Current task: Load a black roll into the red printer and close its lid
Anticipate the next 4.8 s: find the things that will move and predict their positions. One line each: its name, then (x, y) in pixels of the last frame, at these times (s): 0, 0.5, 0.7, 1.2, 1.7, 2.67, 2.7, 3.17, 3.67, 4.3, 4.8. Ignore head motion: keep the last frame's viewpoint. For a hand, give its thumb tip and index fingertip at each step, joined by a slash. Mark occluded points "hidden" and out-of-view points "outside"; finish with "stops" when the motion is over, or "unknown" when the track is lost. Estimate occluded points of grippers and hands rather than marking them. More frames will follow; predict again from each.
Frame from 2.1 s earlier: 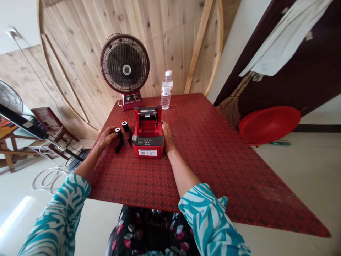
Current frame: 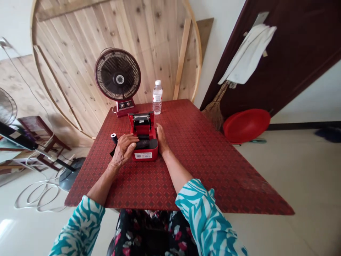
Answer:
black roll with white core: (143, 139) (143, 139) (143, 139) (143, 139) (143, 139) (143, 139) (143, 139) (143, 139) (143, 139) (144, 136) (146, 127)
left hand: (134, 144)/(139, 142) (137, 147)/(135, 137) (131, 145)/(132, 134) (131, 143)/(136, 139) (133, 146)/(135, 138) (130, 142)/(129, 137) (130, 142)/(129, 136) (131, 143)/(130, 138) (131, 136)/(130, 133) (143, 138)/(146, 138) (139, 130)/(140, 124)
right hand: (158, 125)/(153, 121) (161, 123)/(152, 127) (161, 126)/(152, 129) (161, 127)/(153, 132) (159, 129)/(154, 126) stops

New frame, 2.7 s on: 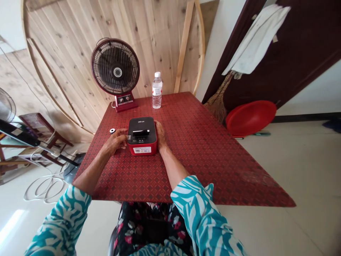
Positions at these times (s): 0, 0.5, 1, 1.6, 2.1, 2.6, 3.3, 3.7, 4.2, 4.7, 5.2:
black roll with white core: (113, 133) (113, 133) hidden hidden hidden hidden (114, 134) (113, 131) (143, 129) (141, 131) (140, 130)
black roll with white core: (142, 132) (142, 132) (142, 132) (142, 130) (142, 122) (120, 122) (122, 126) stops
left hand: (129, 137)/(128, 131) (130, 138)/(129, 133) (130, 131)/(129, 128) (143, 133)/(145, 133) (138, 125)/(139, 118) (121, 123)/(119, 119) (115, 137)/(113, 130) (115, 130)/(113, 126) (141, 132)/(146, 129) (139, 133)/(144, 134) (120, 118)/(122, 115)

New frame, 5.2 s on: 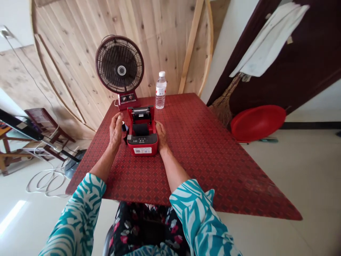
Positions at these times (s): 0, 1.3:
left hand: (120, 117)/(123, 114) (126, 133)/(134, 132)

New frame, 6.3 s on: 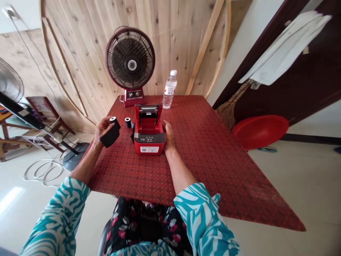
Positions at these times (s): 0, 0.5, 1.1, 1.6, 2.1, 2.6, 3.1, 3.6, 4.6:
black roll with white core: (114, 124) (123, 130) stops
black roll with white core: (128, 123) (128, 123) (128, 120) (147, 124) (147, 128) (149, 130) stops
left hand: (116, 123)/(114, 118) (122, 126)/(121, 121) (128, 121)/(128, 117) (147, 126)/(149, 119) (147, 130)/(152, 128) (143, 126)/(145, 128) (140, 135)/(146, 135) (141, 137)/(138, 130) (141, 150)/(139, 125)

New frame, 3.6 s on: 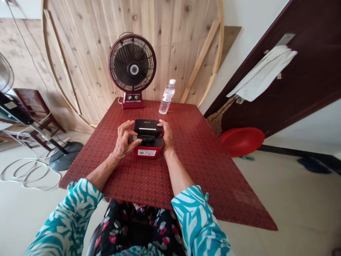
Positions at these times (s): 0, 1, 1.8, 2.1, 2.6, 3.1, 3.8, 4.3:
left hand: (140, 140)/(137, 134) (139, 154)/(138, 128) (132, 134)/(135, 125) (135, 136)/(136, 126) (136, 137)/(137, 124) (136, 137)/(137, 126) (136, 129)/(138, 127) unknown

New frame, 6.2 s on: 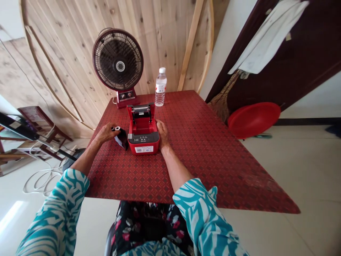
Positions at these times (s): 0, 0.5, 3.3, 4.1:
black roll with white core: (119, 132) (115, 119) hidden hidden
left hand: (119, 131)/(119, 129) (117, 121)/(116, 110) (129, 134)/(136, 131) (131, 135)/(131, 128)

